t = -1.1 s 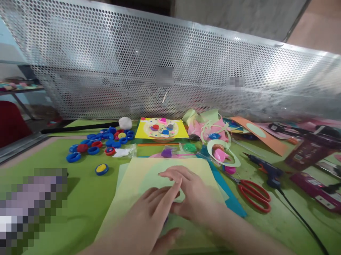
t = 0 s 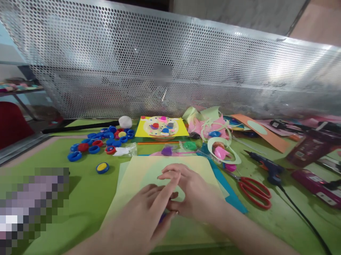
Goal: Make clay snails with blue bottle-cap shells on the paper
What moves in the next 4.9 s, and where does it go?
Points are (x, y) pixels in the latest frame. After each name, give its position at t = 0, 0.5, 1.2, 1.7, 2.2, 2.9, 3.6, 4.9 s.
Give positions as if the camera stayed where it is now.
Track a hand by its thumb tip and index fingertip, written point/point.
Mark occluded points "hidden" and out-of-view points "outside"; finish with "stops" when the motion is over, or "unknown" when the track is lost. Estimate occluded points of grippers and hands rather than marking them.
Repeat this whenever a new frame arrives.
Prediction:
purple clay snail with blue bottle-cap shell: (163, 217) (163, 217) (163, 217) (155, 205) (156, 189) (155, 190) (156, 185) (155, 189)
tiny purple clay piece: hidden (164, 193) (147, 182) (147, 186) (147, 188) (147, 191) (148, 186) (149, 189)
left hand: (166, 206)/(180, 172) (166, 196)/(169, 175) (146, 183)/(153, 179) (142, 183)/(148, 186) (143, 188)/(150, 172) (146, 187)/(153, 174) (148, 188)/(142, 163) (148, 186)/(141, 160)
right hand: (166, 200)/(160, 178) (163, 193)/(165, 175) (155, 221)/(154, 192) (157, 215)/(157, 198) (161, 203)/(160, 181) (161, 203)/(159, 182) (163, 196)/(162, 178) (159, 202)/(159, 183)

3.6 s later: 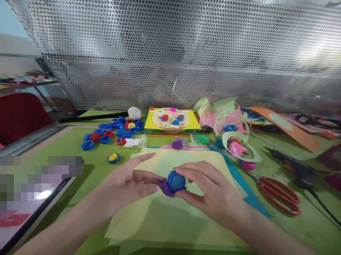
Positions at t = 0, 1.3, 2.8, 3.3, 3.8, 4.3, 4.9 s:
purple clay snail with blue bottle-cap shell: (174, 184) (172, 189) (172, 183) (174, 189) (173, 192) stops
clear bag of purple clay: (177, 144) (177, 144) (177, 144) (177, 144) (176, 144) (165, 155) (157, 171)
tiny purple clay piece: (159, 181) (161, 184) (162, 181) (164, 186) stops
left hand: (160, 183)/(152, 155) (161, 181)/(151, 152) (162, 174)/(152, 154) (156, 166)/(151, 150) (155, 171)/(157, 153) (155, 163)/(161, 167) (157, 171)/(153, 184)
right hand: (177, 192)/(175, 173) (173, 198)/(172, 179) (174, 188)/(174, 173) (177, 182)/(175, 174) (175, 149)/(177, 141) (173, 141)/(173, 159) (156, 178)/(165, 185)

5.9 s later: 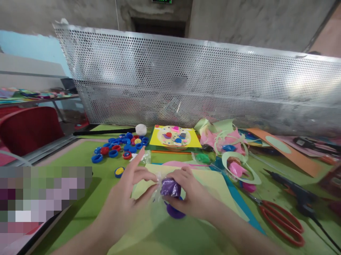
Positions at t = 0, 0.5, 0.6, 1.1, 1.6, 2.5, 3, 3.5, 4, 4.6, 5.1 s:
clear bag of purple clay: (169, 188) (169, 193) (169, 193) (169, 185) (172, 182) (175, 201) (174, 198) (178, 194) (177, 194) (179, 190) (179, 189)
left hand: (155, 180)/(147, 152) (158, 185)/(141, 150) (158, 185)/(146, 153) (155, 174)/(151, 156) (160, 181)/(153, 190) (162, 190)/(156, 203) (157, 184)/(148, 196) (155, 178)/(159, 174) (156, 173)/(149, 154) (155, 179)/(149, 166) (153, 170)/(153, 178)
right hand: (166, 198)/(164, 187) (163, 206)/(161, 192) (163, 207)/(161, 192) (165, 194)/(164, 184) (165, 190)/(165, 180) (169, 182)/(172, 189) (170, 180)/(176, 189) (171, 175)/(171, 185) (170, 176)/(171, 182) (172, 171)/(171, 175) (173, 168)/(170, 175)

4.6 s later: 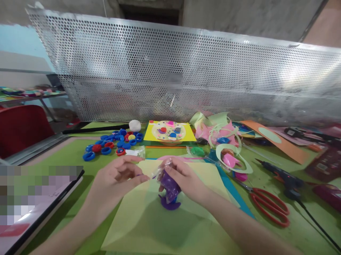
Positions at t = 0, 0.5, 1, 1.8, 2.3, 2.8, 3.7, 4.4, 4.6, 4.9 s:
clear bag of purple clay: (169, 183) (169, 182) (169, 182) (166, 193) (166, 198) (167, 199) (167, 204) (166, 198) (166, 192) (167, 188)
left hand: (147, 174)/(141, 162) (144, 166)/(145, 173) (147, 170)/(149, 175) (151, 183)/(151, 185) (153, 187)/(152, 190) (155, 190)/(159, 196) (150, 189)/(153, 201) (139, 160)/(139, 174) (139, 157)/(132, 179) (159, 186)/(142, 202)
right hand: (163, 165)/(163, 170) (164, 162)/(162, 170) (163, 164)/(165, 165) (156, 181)/(157, 173) (156, 186)/(154, 176) (156, 183)/(153, 173) (155, 188)/(149, 173) (161, 179)/(153, 170) (160, 171)/(154, 182) (159, 169)/(156, 184)

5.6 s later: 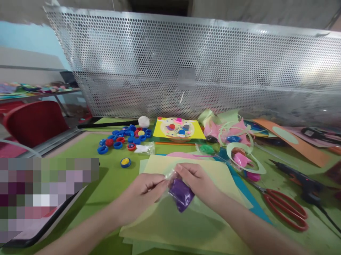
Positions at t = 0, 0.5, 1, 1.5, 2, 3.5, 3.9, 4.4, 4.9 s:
clear bag of purple clay: (180, 192) (189, 174) (179, 149) stops
blue bottle cap with yellow filling: (126, 162) (128, 161) (129, 160) (149, 171) (152, 179) hidden (116, 158) stops
tiny purple clay piece: hidden hidden hidden hidden hidden (149, 161) (156, 169) (165, 174) hidden
left hand: (167, 180)/(152, 194) (157, 166)/(140, 172) (136, 158)/(133, 152) (157, 170)/(148, 166) (161, 179)/(150, 168) (151, 162)/(156, 159) (160, 170)/(156, 172) (163, 173)/(166, 177) (168, 183)/(176, 178)
right hand: (173, 164)/(176, 184) (181, 157)/(180, 166) (179, 145)/(172, 146) (167, 172)/(153, 171) (156, 189)/(151, 179) (178, 163)/(172, 166) (177, 172)/(171, 173) (174, 175)/(168, 172) (168, 181)/(170, 187)

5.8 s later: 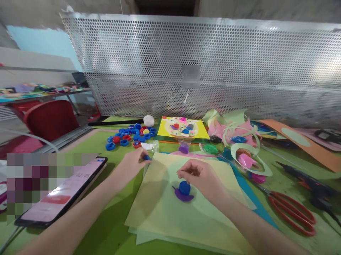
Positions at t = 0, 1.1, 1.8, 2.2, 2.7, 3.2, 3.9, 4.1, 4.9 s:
purple clay snail with blue bottle-cap shell: (184, 191) (184, 191) (184, 191) (184, 191) (184, 191) (184, 191) (184, 191) (185, 190) (184, 171)
tiny purple clay piece: (174, 187) (174, 187) (174, 187) (174, 187) (174, 187) (174, 187) (174, 187) (174, 187) (172, 163)
tiny purple clay piece: hidden hidden hidden hidden (178, 194) (179, 181) (169, 177) (170, 179) (160, 164)
left hand: (151, 158)/(149, 154) (172, 199)/(177, 158) (175, 210)/(200, 179) (173, 210)/(190, 169) (177, 207)/(187, 168) (171, 189)/(176, 155) (171, 177)/(171, 162) (173, 179)/(173, 177) (162, 160)/(160, 147)
right hand: (179, 173)/(180, 175) (176, 177)/(176, 153) (174, 196)/(168, 170) (174, 192)/(171, 168) (172, 193)/(170, 172) (175, 184)/(176, 163) (182, 183)/(181, 173) (184, 191)/(183, 183) (186, 177)/(184, 162)

